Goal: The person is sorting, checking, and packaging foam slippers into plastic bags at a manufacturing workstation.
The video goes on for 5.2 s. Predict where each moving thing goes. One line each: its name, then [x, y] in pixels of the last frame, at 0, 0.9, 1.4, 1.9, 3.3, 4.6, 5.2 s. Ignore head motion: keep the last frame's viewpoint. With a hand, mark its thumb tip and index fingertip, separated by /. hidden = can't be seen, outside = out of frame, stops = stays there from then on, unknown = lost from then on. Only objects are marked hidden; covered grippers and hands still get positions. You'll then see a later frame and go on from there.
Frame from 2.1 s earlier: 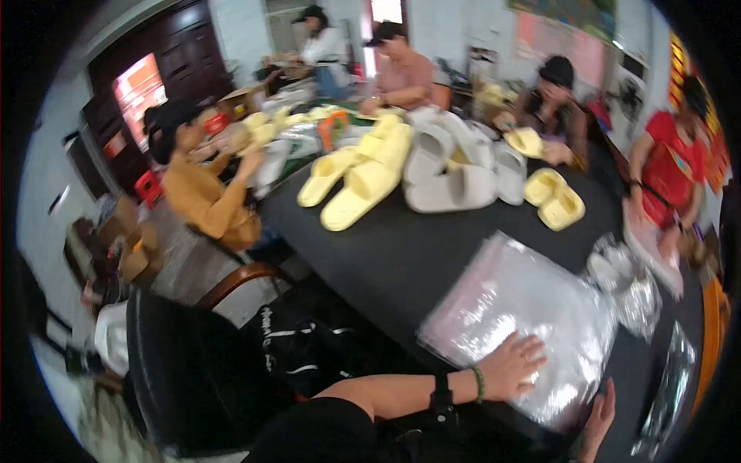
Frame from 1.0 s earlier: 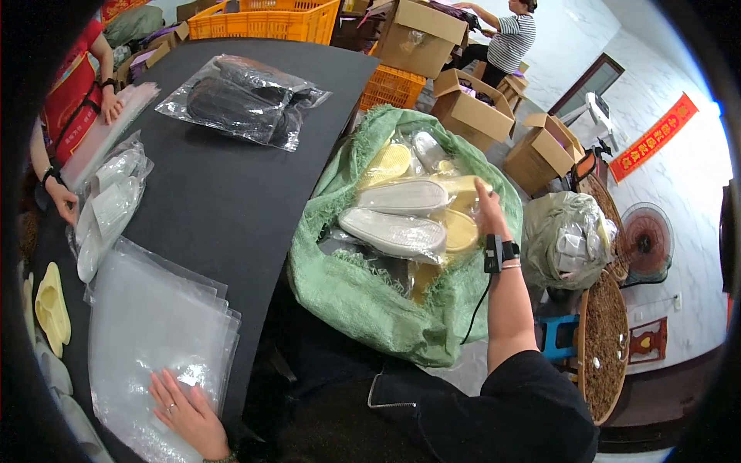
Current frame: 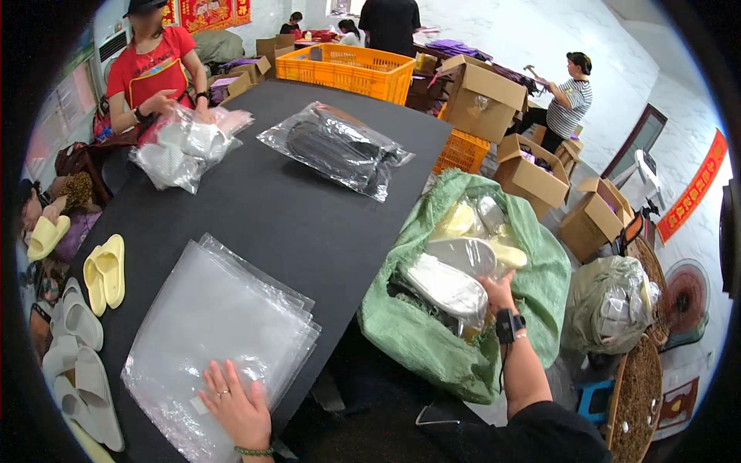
bagged white slippers: [452, 274] [299, 147] [214, 208] stops
bagged yellow slippers: [500, 257] [406, 145] [299, 190] stops
bundle of bagged yellow slippers: hidden [481, 266] [481, 266] [481, 266] [497, 286] [490, 282] [499, 276]
left hand: [252, 385]/[224, 364] [254, 386]/[226, 365] [246, 384]/[219, 363] [236, 385]/[214, 364] [247, 387]/[219, 366] unknown
right hand: [479, 277]/[512, 272] [368, 159]/[384, 148] [400, 216]/[392, 217] [530, 317]/[539, 320] [514, 307]/[512, 305] [497, 305]/[484, 305] [502, 309]/[504, 304]

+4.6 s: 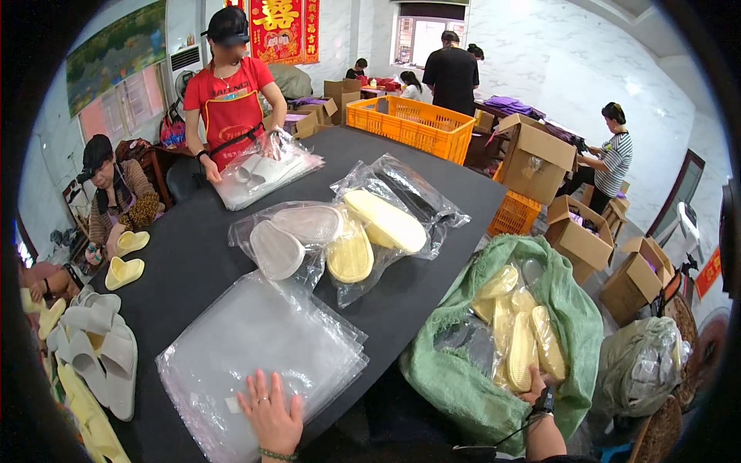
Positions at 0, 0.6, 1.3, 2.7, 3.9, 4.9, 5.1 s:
bundle of bagged yellow slippers: [527, 340] [535, 335] [623, 259] [328, 185] stops
bagged pink slippers: hidden hidden [548, 253] [435, 218] stops
bagged black slippers: [465, 344] [465, 344] [465, 344] [465, 344] [458, 345] [516, 301] [528, 245]
right hand: [532, 364]/[519, 363] [535, 368]/[538, 364] [625, 311]/[631, 294] [514, 340]/[513, 354] [461, 337]/[454, 343] [580, 281]/[568, 271] [542, 261]/[557, 224]

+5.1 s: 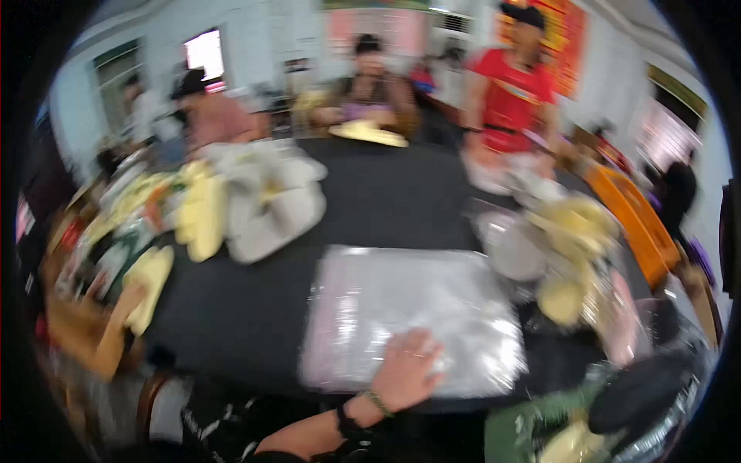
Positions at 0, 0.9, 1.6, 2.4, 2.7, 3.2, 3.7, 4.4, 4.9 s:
bagged pink slippers: [619, 318] [619, 318] [619, 318] [624, 312] [648, 327] [638, 252] [613, 256] [643, 262] [643, 262]
bagged black slippers: [654, 394] [535, 232] [514, 221] stops
left hand: [440, 376]/[438, 346] [445, 377]/[442, 347] [432, 370]/[434, 340] [422, 364]/[422, 335] [448, 366]/[448, 336] [449, 363]/[446, 332] [446, 367]/[442, 337] [431, 364]/[432, 335] [425, 359]/[429, 329]
right hand: [646, 415]/[675, 395] [575, 223]/[587, 221] [614, 376]/[641, 351] [605, 336]/[617, 314] [598, 287]/[608, 271] [592, 246]/[595, 230] [603, 265]/[613, 238] [618, 393]/[638, 380] [555, 444]/[590, 431]

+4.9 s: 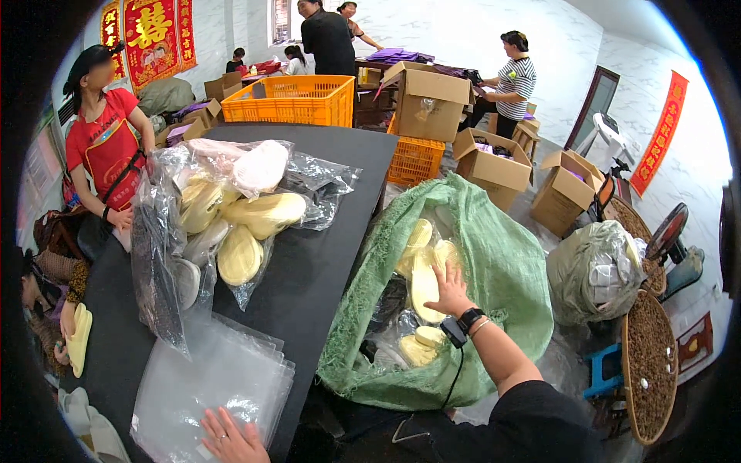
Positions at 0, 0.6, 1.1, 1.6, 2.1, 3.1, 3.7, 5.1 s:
bagged yellow slippers: [435, 278] [439, 279] [444, 276] [443, 275] [459, 258] [213, 165] [208, 171] [208, 171]
bagged yellow slippers: [415, 243] [415, 243] [415, 243] [415, 243] [415, 243] [415, 243] [415, 243] [423, 263]
left hand: [248, 426]/[220, 410] [249, 430]/[220, 411] [248, 426]/[221, 408] [246, 427]/[218, 407] [253, 427]/[224, 411] [261, 418]/[230, 405] [253, 427]/[224, 413] [238, 428]/[211, 411]
right hand: [426, 303]/[435, 264] [407, 311]/[421, 272] [424, 301]/[429, 270] [436, 301]/[439, 276] [489, 280]/[486, 249] [238, 205]/[206, 187] [284, 242]/[266, 209] [435, 279]/[433, 281]

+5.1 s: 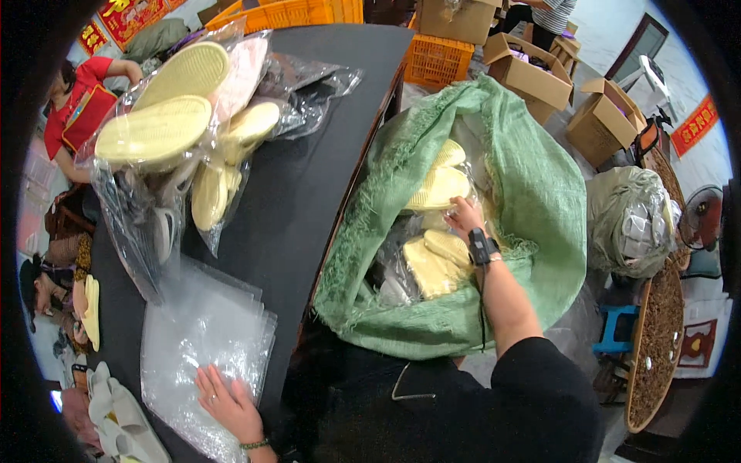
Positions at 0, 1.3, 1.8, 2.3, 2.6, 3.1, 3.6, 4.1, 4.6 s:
bagged yellow slippers: [440, 179] hidden hidden hidden hidden hidden [442, 206] [474, 175] [528, 94]
bagged yellow slippers: hidden hidden hidden hidden hidden hidden [453, 263] [473, 262] [488, 219]
left hand: [233, 383]/[207, 367] [248, 368]/[218, 356] [247, 364]/[218, 351] [248, 368]/[218, 355] [247, 369]/[217, 357] [247, 369]/[218, 357] [248, 373]/[219, 362] [250, 380]/[220, 368] [245, 381]/[216, 366]
right hand: [453, 199]/[451, 200] [322, 238]/[318, 249] [318, 236]/[316, 244] [332, 223]/[329, 228] [341, 218]/[339, 222] [345, 210]/[343, 211] [453, 216]/[452, 214] [522, 207]/[516, 210] [567, 158]/[555, 150]

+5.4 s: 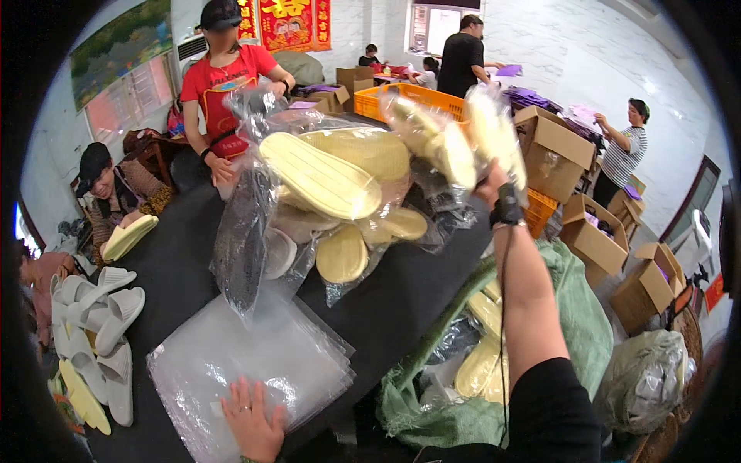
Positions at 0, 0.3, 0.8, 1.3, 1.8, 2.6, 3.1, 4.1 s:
bagged yellow slippers: [496, 137] [484, 176] [503, 153] [474, 53] [201, 331] [222, 360] stops
bagged yellow slippers: [431, 141] [441, 149] [497, 210] [497, 210] [497, 210] [489, 197] [498, 108] [367, 150]
left hand: [281, 409]/[257, 387] [285, 409]/[265, 381] [285, 404]/[263, 381] [288, 397]/[266, 374] [285, 394]/[271, 379] [282, 399]/[265, 381] [283, 402]/[277, 387] [287, 401]/[273, 381]
right hand: [505, 151]/[492, 149] [478, 181]/[469, 186] [530, 156]/[516, 155] [550, 90]/[531, 77] [273, 368]/[268, 357] [481, 229]/[516, 185] [497, 142]/[520, 117] [354, 237]/[344, 185]

